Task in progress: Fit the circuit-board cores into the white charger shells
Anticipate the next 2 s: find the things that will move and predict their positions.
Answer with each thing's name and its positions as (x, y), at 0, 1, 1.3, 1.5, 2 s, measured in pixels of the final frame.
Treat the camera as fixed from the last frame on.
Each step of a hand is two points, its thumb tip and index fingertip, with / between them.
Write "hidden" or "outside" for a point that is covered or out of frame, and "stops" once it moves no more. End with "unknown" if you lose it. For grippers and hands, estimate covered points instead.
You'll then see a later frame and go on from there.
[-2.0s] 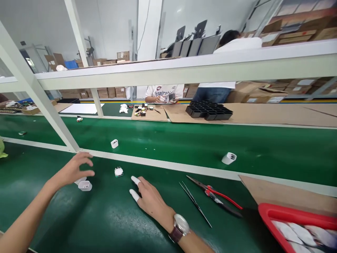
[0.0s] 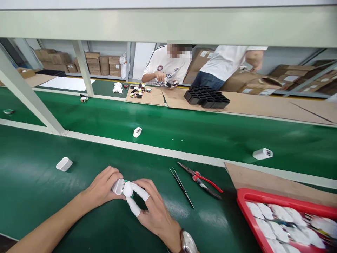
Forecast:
white charger shell: (118, 186) (122, 192) (121, 190) (122, 189) (124, 187)
white-topped circuit-board core: (128, 189) (122, 193) (122, 191) (123, 190) (126, 188)
left hand: (126, 195)/(123, 180) (127, 200)/(126, 188) (119, 193)/(122, 189) (119, 193)/(123, 192) (120, 192)/(126, 195)
right hand: (134, 196)/(130, 185) (123, 202)/(121, 191) (127, 196)/(121, 186) (127, 195)/(122, 188) (138, 191)/(130, 178)

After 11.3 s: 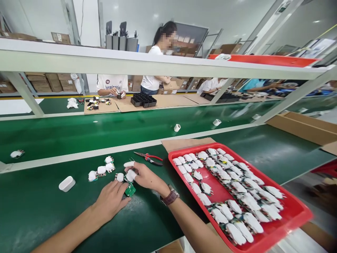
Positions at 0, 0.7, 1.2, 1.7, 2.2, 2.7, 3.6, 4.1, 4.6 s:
white charger shell: (67, 184) (67, 184) (67, 184) (67, 184) (67, 184) (67, 184) (67, 183) (62, 194) (57, 199)
white-topped circuit-board core: (17, 154) (17, 154) (17, 154) (17, 154) (17, 154) (70, 145) (83, 175) (82, 175) (84, 196)
white-topped circuit-board core: (93, 176) (93, 176) (97, 174) (102, 173) (99, 178) stops
white-topped circuit-board core: (130, 190) (118, 206) (118, 206) (118, 206) (110, 199) (106, 184) stops
white-topped circuit-board core: (131, 175) (128, 169) (123, 156) (119, 159) stops
white-topped circuit-board core: hidden (125, 176) (124, 171) (126, 165) stops
left hand: (130, 198)/(129, 188) (120, 181)/(122, 174) (111, 170)/(114, 163) (103, 176)/(105, 166) (96, 184)/(101, 172) (73, 151)/(70, 142) (75, 182)/(74, 163) (71, 200)/(72, 188) (69, 206)/(66, 195)
right hand: (129, 174)/(124, 168) (125, 176)/(125, 167) (125, 161)/(122, 157) (129, 170)/(126, 170) (114, 207)/(114, 201) (106, 192)/(104, 172) (141, 168)/(137, 164) (82, 182)/(86, 179) (86, 206)/(85, 204)

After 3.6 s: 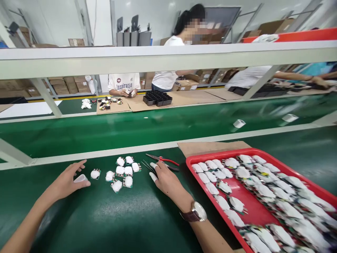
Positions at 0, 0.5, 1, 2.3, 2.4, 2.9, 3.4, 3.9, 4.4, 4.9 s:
white charger shell: (81, 181) (76, 191) (73, 195) (84, 200) (85, 201) (89, 202) (87, 203) (89, 202) (89, 202) (90, 199)
white-topped circuit-board core: (95, 174) (95, 173) (96, 195) (90, 198) (91, 198) (91, 203) (90, 203) (90, 203) (89, 203) (91, 199)
left hand: (88, 180)/(87, 162) (84, 198)/(85, 185) (82, 202)/(80, 192) (89, 204)/(91, 189) (89, 205)/(92, 189) (89, 209)/(94, 194) (84, 209)/(86, 203) (84, 209)/(87, 202) (86, 212)/(88, 197) (86, 207)/(93, 204)
right hand: (154, 172)/(150, 168) (94, 181)/(98, 178) (98, 205)/(97, 202) (97, 202)/(88, 200) (97, 203)/(89, 200) (92, 210)/(87, 204) (93, 206)/(83, 205) (91, 208)/(82, 204) (94, 210)/(88, 194) (99, 201)/(95, 198)

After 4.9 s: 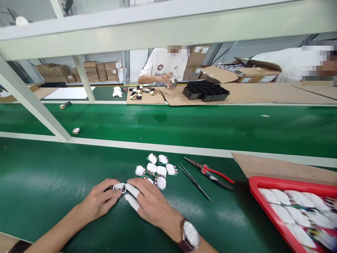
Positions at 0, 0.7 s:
white charger shell: (120, 188) (110, 130)
left hand: (116, 195)/(124, 195) (100, 133)/(95, 124)

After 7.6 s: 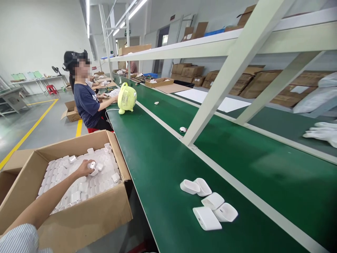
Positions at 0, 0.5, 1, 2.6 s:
bunch of white charger shells: (94, 167) (100, 157) (161, 173) (177, 177)
left hand: (95, 169)/(95, 162) (106, 160)/(107, 154) (156, 176)/(167, 172) (231, 182)/(238, 174)

